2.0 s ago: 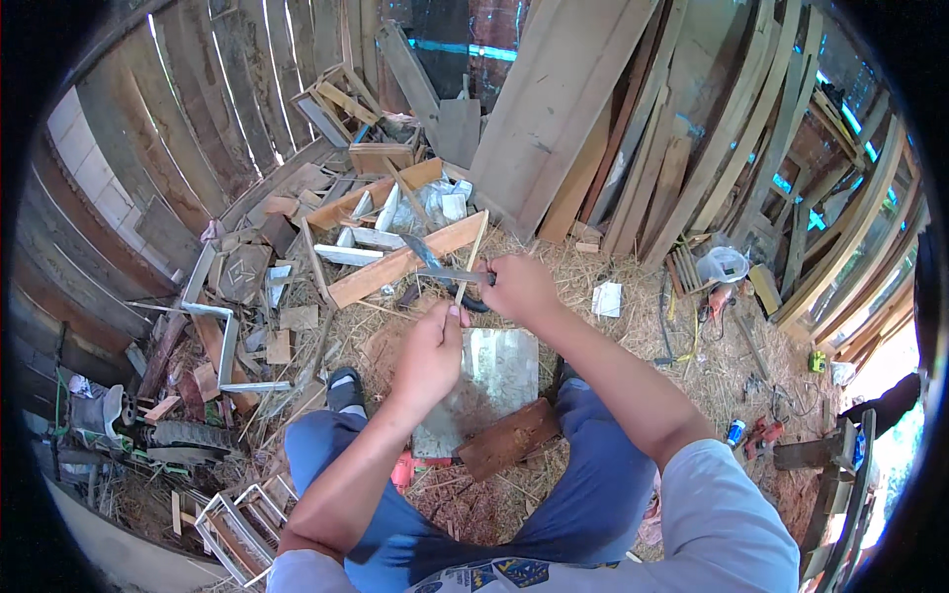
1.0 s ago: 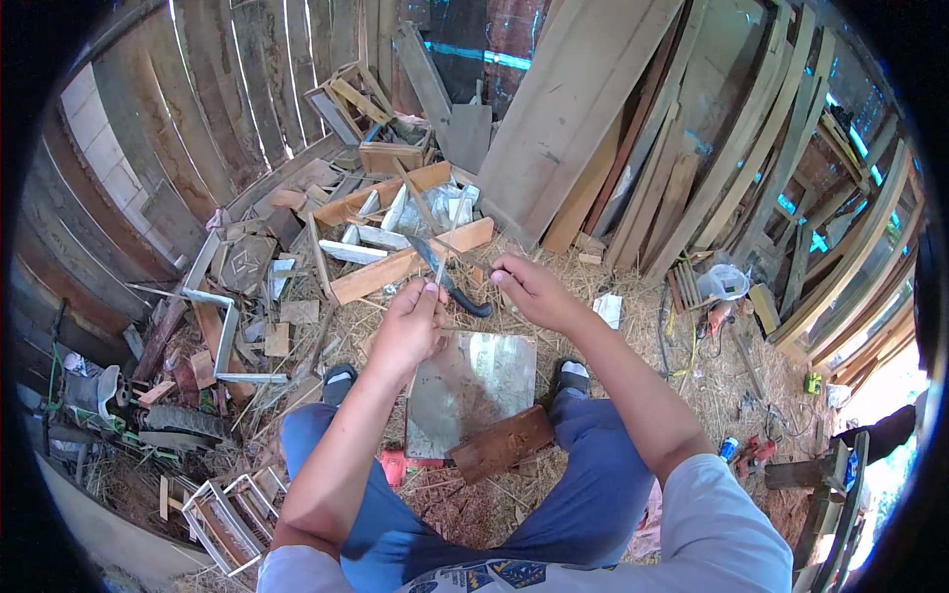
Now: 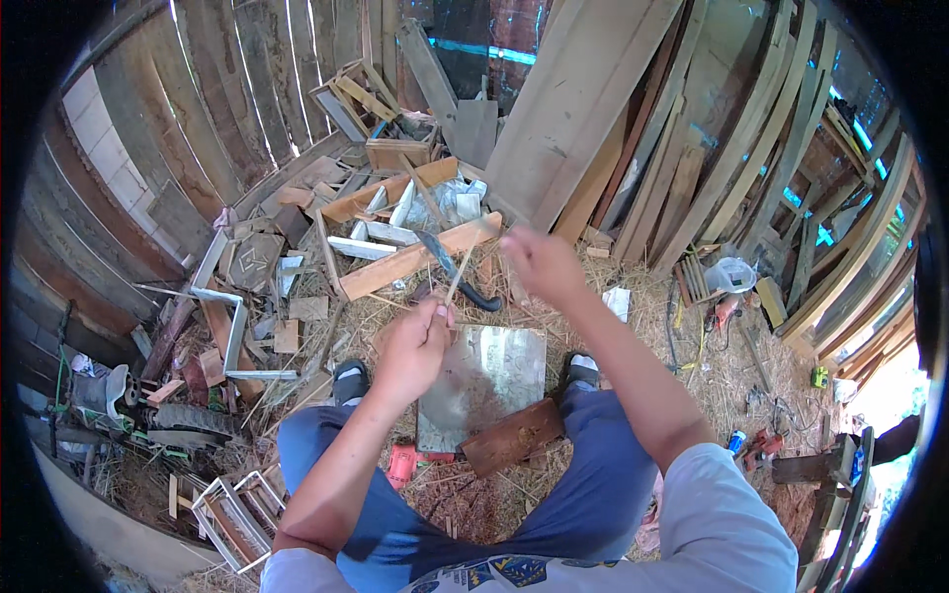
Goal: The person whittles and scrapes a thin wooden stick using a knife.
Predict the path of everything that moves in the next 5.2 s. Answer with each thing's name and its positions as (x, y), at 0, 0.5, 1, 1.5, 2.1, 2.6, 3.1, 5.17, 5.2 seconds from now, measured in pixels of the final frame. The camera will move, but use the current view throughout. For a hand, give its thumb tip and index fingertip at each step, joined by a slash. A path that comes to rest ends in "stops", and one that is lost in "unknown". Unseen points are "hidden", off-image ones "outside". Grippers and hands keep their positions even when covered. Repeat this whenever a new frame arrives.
thin wooden stick: (461, 267) (439, 266) (431, 268) (446, 264) (460, 267) (459, 264) (456, 266) (484, 277) (483, 276)
small knife with dark handle: (495, 231) (436, 269) (452, 256) (451, 263) (529, 229) (445, 271) (510, 234) (528, 230) (525, 236)
left hand: (442, 311)/(448, 326) (423, 305)/(431, 321) (424, 307)/(432, 323) (427, 309)/(436, 326) (439, 315)/(443, 330) (437, 316)/(434, 324) (444, 312)/(445, 326) (465, 336)/(467, 341) (463, 332)/(466, 338)
right hand: (502, 252)/(512, 255) (469, 285)/(480, 284) (480, 263)/(495, 265) (478, 280)/(492, 283) (542, 236)/(545, 243) (476, 288)/(497, 289) (526, 255)/(534, 261) (560, 240)/(569, 249) (548, 249)/(558, 257)

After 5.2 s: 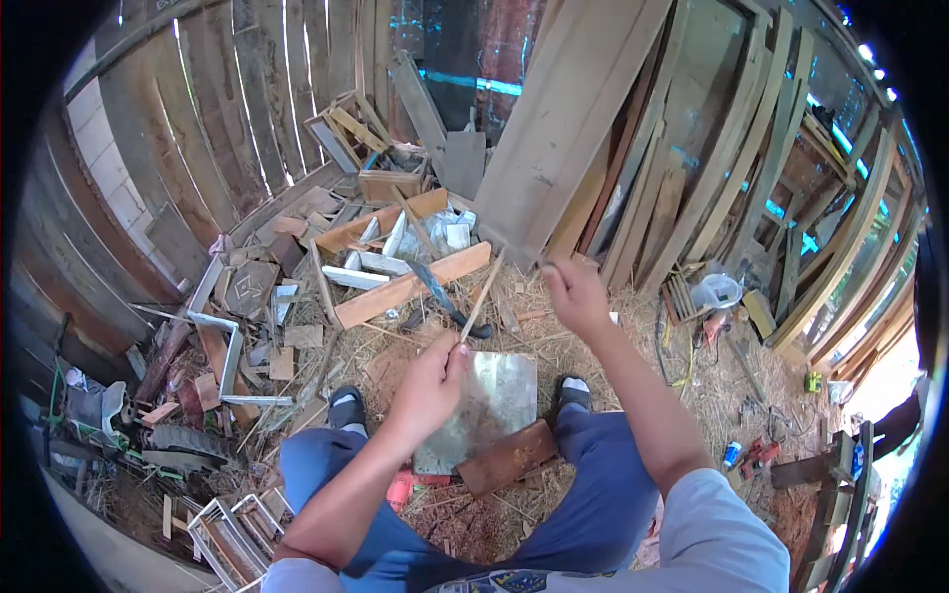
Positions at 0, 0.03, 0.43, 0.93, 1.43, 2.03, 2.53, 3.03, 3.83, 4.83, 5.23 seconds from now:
small knife with dark handle: (520, 255) (518, 261) (465, 297) (519, 253) (461, 299) (527, 254) (467, 297) (568, 248) (564, 248) (547, 262) (477, 296)
right hand: (551, 263)/(560, 272) (540, 272)/(550, 280) (491, 311)/(512, 311) (544, 266)/(549, 269) (488, 312)/(509, 311) (546, 268)/(553, 273) (492, 310)/(515, 310) (568, 258)/(574, 264) (567, 256)/(572, 267) (553, 274)/(561, 282) (507, 308)/(524, 309)

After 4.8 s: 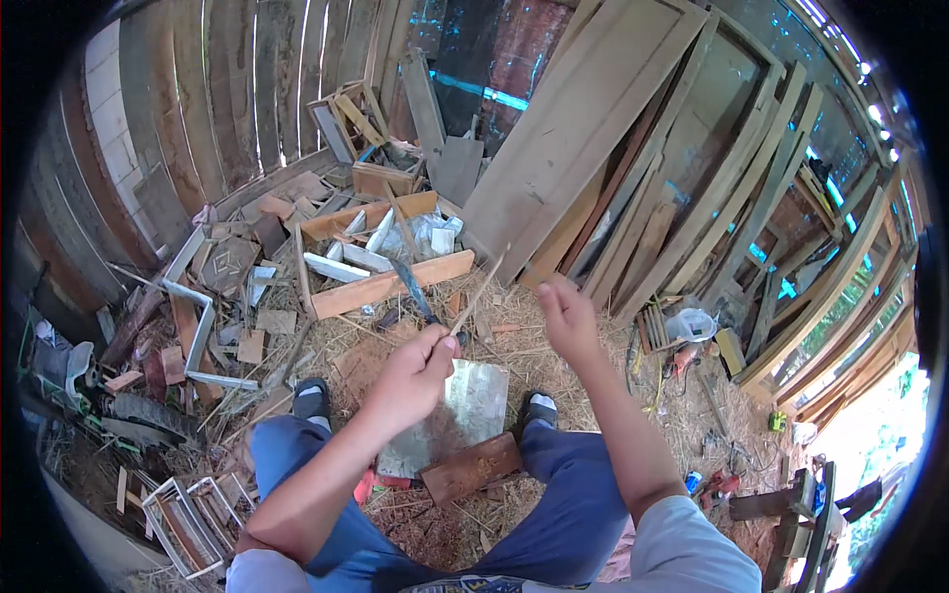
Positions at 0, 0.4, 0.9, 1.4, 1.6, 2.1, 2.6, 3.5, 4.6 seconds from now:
small knife with dark handle: (534, 277) (463, 302) (529, 248) (456, 301) (459, 302) (501, 288) (512, 265) (487, 285) (502, 278)
right hand: (539, 290)/(545, 299) (492, 318)/(508, 321) (545, 275)/(554, 283) (486, 318)/(501, 320) (491, 316)/(508, 319) (520, 301)/(528, 305) (527, 288)/(540, 293) (508, 293)/(521, 300) (519, 296)/(524, 300)

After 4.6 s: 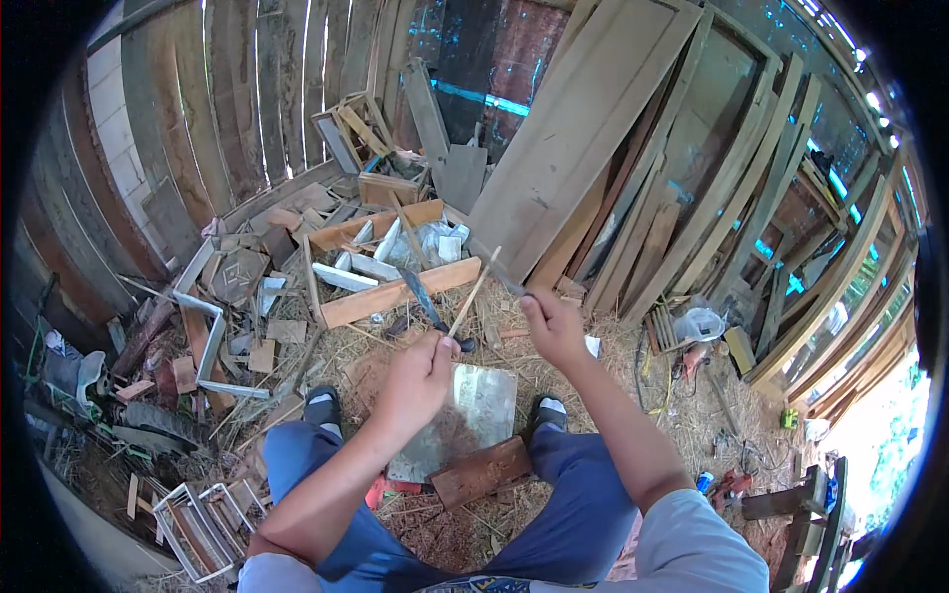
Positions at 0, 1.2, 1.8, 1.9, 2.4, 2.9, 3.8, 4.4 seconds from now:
thin wooden stick: (470, 298) (481, 297) (477, 300) (475, 299) (502, 325) (479, 301) stops
small knife with dark handle: (509, 283) (473, 303) (481, 298) (463, 309) (571, 247) (464, 310) (508, 281) (467, 308)
left hand: (450, 344)/(454, 353) (455, 345)/(447, 347) (452, 345)/(448, 352) (452, 346)/(448, 351) (469, 370)/(466, 370) (454, 350)/(449, 351) (450, 346)/(450, 361) (448, 345)/(449, 366)
right hand: (526, 300)/(530, 303) (502, 315)/(508, 316) (506, 310)/(515, 314) (494, 321)/(504, 321) (565, 266)/(564, 278) (492, 322)/(501, 319) (515, 290)/(523, 296) (490, 322)/(503, 324)

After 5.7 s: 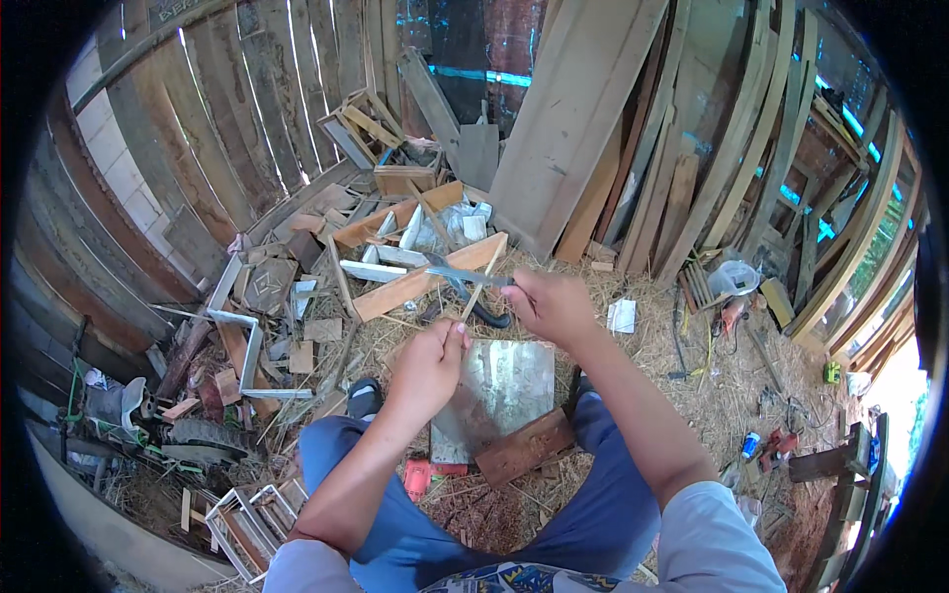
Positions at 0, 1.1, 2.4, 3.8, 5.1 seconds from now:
thin wooden stick: (479, 288) (489, 298) (491, 303) (484, 301) (500, 303)
small knife with dark handle: (479, 277) (588, 233) (549, 227) (504, 267) (505, 287)
left hand: (457, 328)/(460, 348) (462, 345)/(470, 368) (464, 348)/(466, 366) (461, 345)/(463, 357) (476, 350)/(473, 360)
right hand: (507, 290)/(527, 290) (578, 255)/(583, 259) (562, 259)/(575, 268) (527, 280)/(539, 285) (535, 300)/(552, 305)

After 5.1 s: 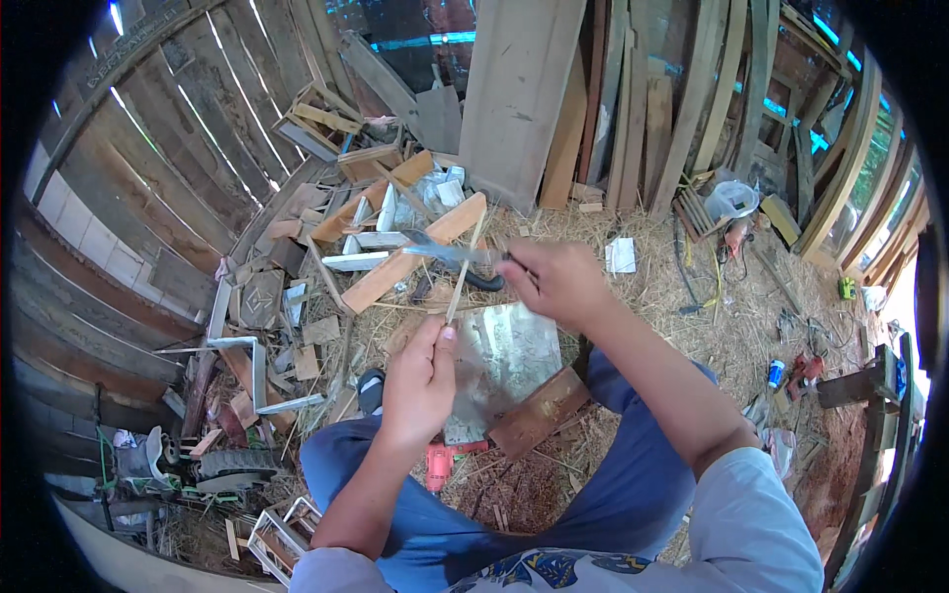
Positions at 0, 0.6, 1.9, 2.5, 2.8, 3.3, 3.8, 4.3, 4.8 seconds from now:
thin wooden stick: (463, 274) (463, 271) (476, 275) (482, 277) (466, 275) (464, 274) (487, 278) (464, 278) (468, 275)
small knife with dark handle: (466, 255) (515, 228) (564, 190) (560, 180) (459, 279) (535, 217) (519, 178) (497, 235) (481, 260)
left hand: (445, 332)/(447, 342) (448, 324)/(456, 346) (459, 331)/(468, 359) (464, 333)/(476, 357) (449, 323)/(462, 348) (444, 323)/(459, 351) (457, 332)/(470, 362) (451, 323)/(460, 354) (450, 325)/(459, 354)
right hand: (501, 263)/(523, 264) (540, 235)/(553, 243) (558, 208)/(572, 219) (562, 201)/(570, 210) (498, 286)/(520, 284) (543, 232)/(556, 238) (543, 216)/(555, 221) (512, 256)/(529, 256) (505, 271)/(521, 270)

